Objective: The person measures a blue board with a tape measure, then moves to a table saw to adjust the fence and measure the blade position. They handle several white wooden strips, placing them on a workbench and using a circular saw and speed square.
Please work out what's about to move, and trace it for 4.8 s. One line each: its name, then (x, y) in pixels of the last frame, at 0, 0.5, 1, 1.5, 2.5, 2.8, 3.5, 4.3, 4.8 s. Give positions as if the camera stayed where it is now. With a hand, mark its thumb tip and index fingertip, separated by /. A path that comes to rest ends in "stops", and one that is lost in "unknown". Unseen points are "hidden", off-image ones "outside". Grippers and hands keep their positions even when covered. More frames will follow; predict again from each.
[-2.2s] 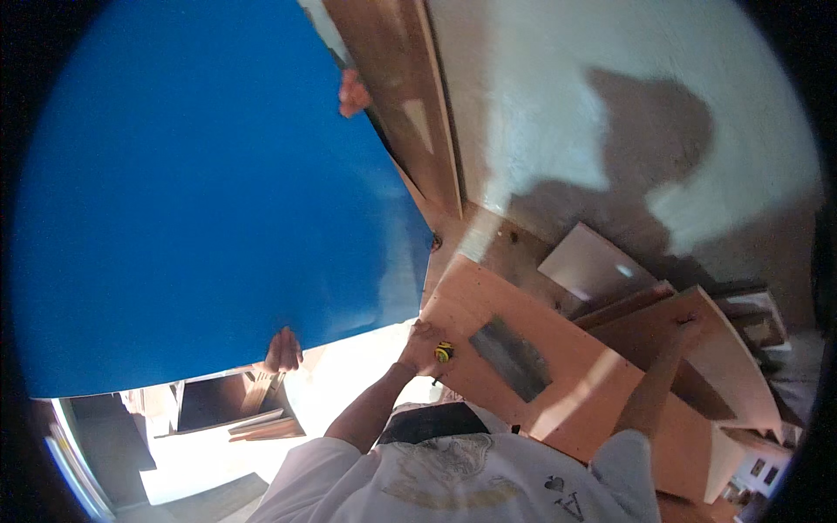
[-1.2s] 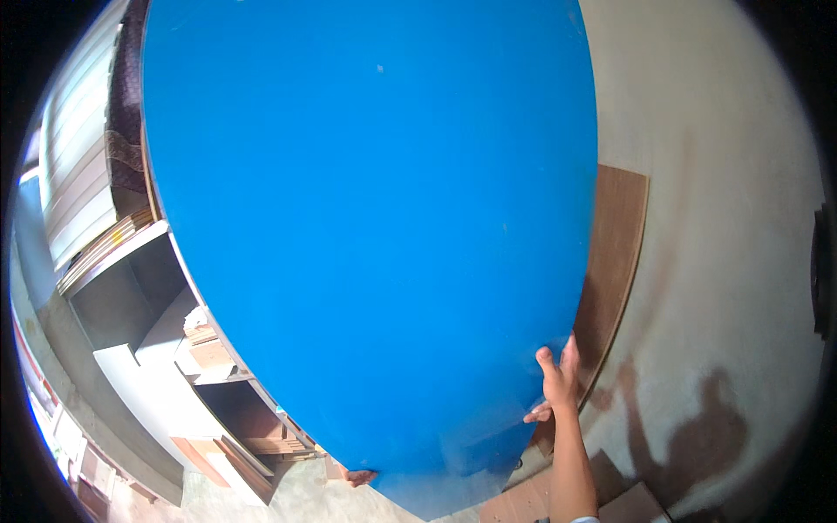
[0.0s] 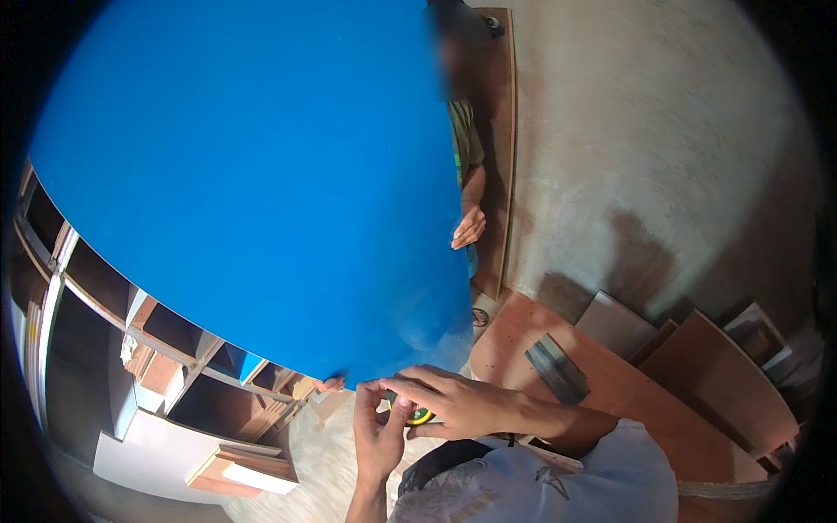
yellow and black tape measure: (417, 414) (418, 403) (457, 275) (484, 161) (467, 150) (460, 151) (461, 145) (464, 157) (511, 201)
large blue board: (281, 177) (281, 177) (281, 177) (281, 177) (281, 177) (281, 177) (281, 177) (281, 177) (289, 136)
left hand: (402, 398)/(388, 382) (410, 405)/(396, 384) (275, 374)/(273, 378) (235, 329)/(233, 335) (233, 331)/(233, 337) (239, 336)/(240, 341) (244, 321)/(238, 319) (238, 337)/(229, 329) (219, 334)/(185, 307)
right hand: (410, 431)/(385, 375) (417, 427)/(384, 372) (449, 296)/(434, 269) (467, 164)/(470, 158) (445, 153)/(457, 144) (446, 148)/(458, 140) (462, 139)/(471, 132) (477, 148)/(486, 142) (497, 213)/(501, 203)

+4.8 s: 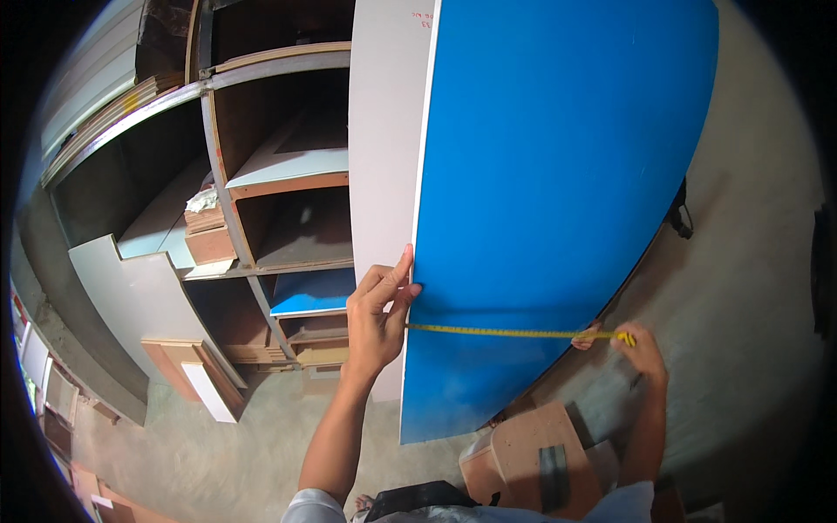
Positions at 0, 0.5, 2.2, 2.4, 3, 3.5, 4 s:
yellow and black tape measure: (626, 339) (578, 460) hidden hidden hidden hidden hidden
large blue board: (543, 196) (555, 188) hidden (485, 278) stops
left hand: (415, 292)/(412, 251) (426, 281)/(423, 267) unknown
right hand: (614, 341)/(618, 336) (567, 464)/(564, 459) (453, 502)/(456, 508) (454, 502)/(455, 509) (543, 477)/(551, 479) stops

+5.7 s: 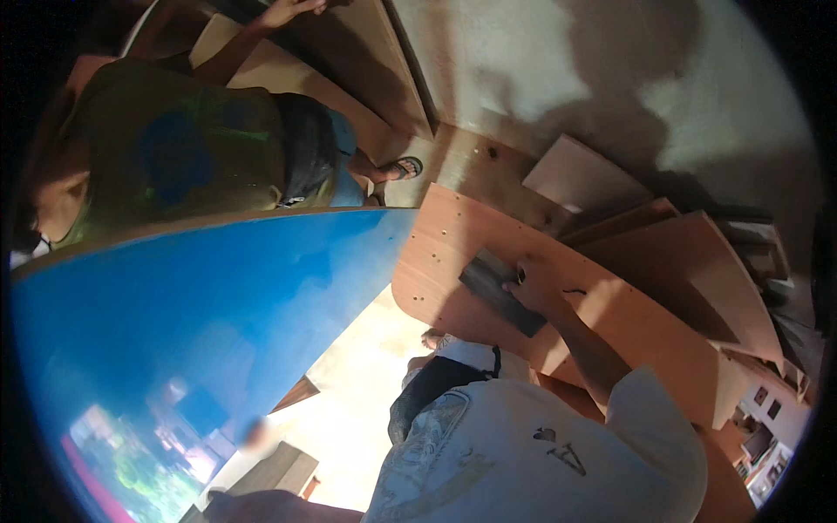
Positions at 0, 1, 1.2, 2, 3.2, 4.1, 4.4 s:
yellow and black tape measure: (519, 275) hidden hidden (295, 432) hidden hidden hidden
left hand: (233, 509)/(222, 494) outside outside outside outside outside outside
right hand: (507, 287)/(521, 275) (445, 336)/(453, 312) (399, 354)/(403, 332) (299, 441)/(294, 429) (322, 522)/(320, 518) outside outside

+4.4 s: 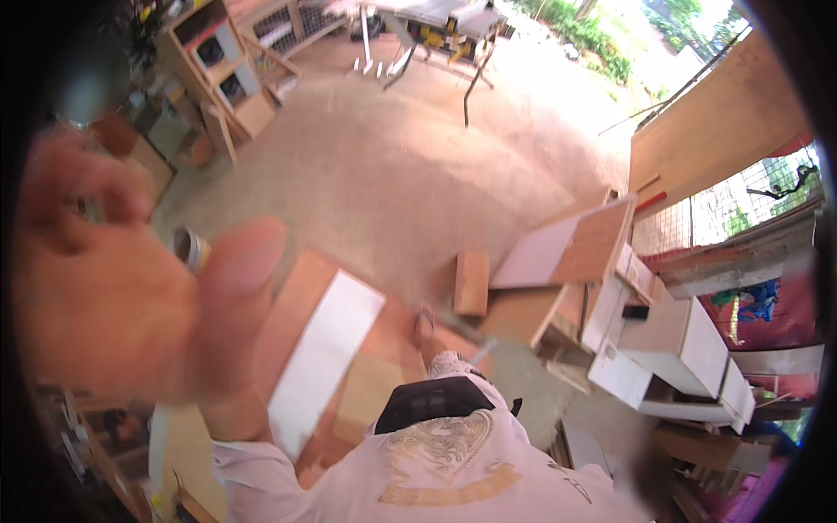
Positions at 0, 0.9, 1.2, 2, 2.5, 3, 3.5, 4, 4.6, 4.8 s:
yellow and black tape measure: hidden (415, 69) (379, 37) (426, 37) (440, 39) (445, 40) (448, 36) stops
left hand: (269, 231)/(153, 192) (372, 75)/(374, 83) (375, 31)/(383, 34) (433, 32)/(435, 37) (439, 31)/(444, 37) (439, 33)/(444, 37) (442, 31)/(442, 33) (441, 38)/(440, 41) (452, 38)/(445, 38) (453, 36)/(446, 34)
right hand: (490, 423)/(496, 423) (405, 64)/(417, 70) (393, 21)/(403, 14) (446, 45)/(451, 51) (510, 85)/(514, 91) (531, 21)/(531, 24) (490, 3)/(489, 12) stops

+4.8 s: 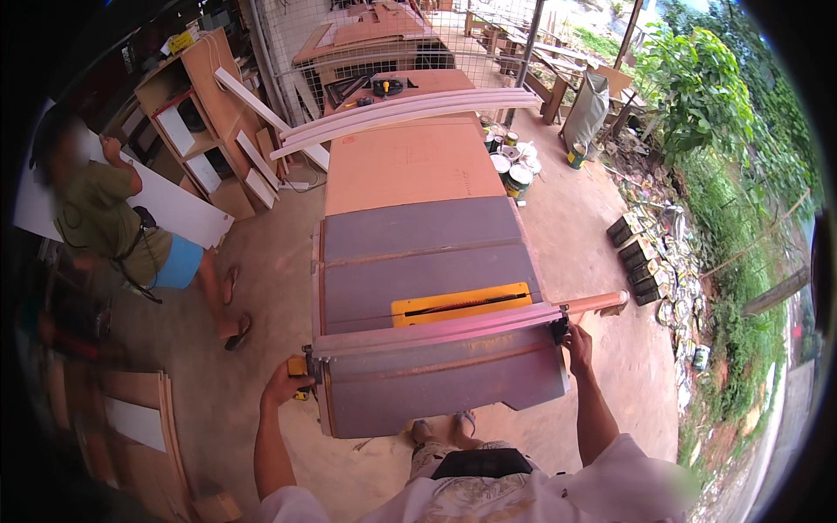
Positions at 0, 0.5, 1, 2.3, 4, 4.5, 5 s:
yellow and black tape measure: (301, 391) (289, 390) (270, 390) (289, 398) (290, 388) (271, 412) (297, 462)
metal table saw fence: (438, 333) (443, 340) (436, 341) (440, 345) (440, 346) (422, 363) (436, 419)
left hand: (314, 383)/(310, 366) (291, 365)/(297, 362) (267, 360)/(279, 368) (303, 392)/(305, 367) (301, 378)/(304, 372) (277, 380)/(278, 391) (299, 436)/(300, 444)
right hand: (572, 323)/(562, 327) (568, 321)/(558, 321) (554, 319)/(546, 329) (580, 319)/(561, 328) (587, 333)/(588, 315) (598, 328)/(598, 321) (603, 372)/(595, 380)

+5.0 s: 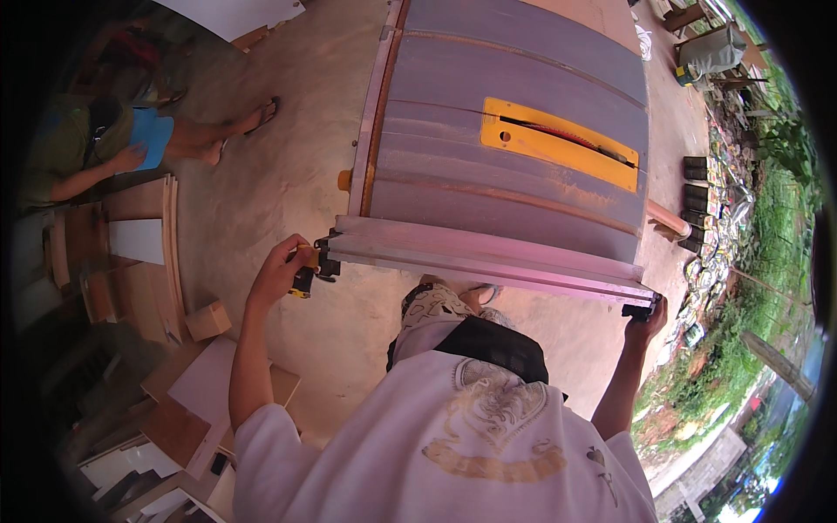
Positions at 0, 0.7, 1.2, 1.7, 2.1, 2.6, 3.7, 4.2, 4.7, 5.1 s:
yellow and black tape measure: (302, 281) (330, 291) (323, 281) (332, 275) (327, 275) (326, 275) (332, 256) (328, 278) (325, 298) (317, 283)
metal table saw fence: (494, 264) (516, 259) (526, 256) (523, 252) (515, 257) (512, 253) (549, 254) (523, 250) (508, 254) (501, 255)
left hand: (311, 247)/(310, 256) (335, 261)/(328, 262) (329, 253)/(322, 255) (335, 242)/(329, 244) (334, 244)/(328, 247) (333, 236)/(338, 244) (343, 242)/(349, 243) (348, 250)/(339, 242) (349, 254)/(346, 243) (342, 245)/(345, 245)
right hand: (660, 297)/(648, 300) (686, 293)/(671, 283) (698, 286)/(683, 277) (689, 292)/(673, 283) (687, 300)/(674, 291) (685, 298)/(672, 289) (696, 286)/(683, 283) (683, 287)/(672, 281) (672, 292)/(665, 285) (667, 289)/(657, 289)

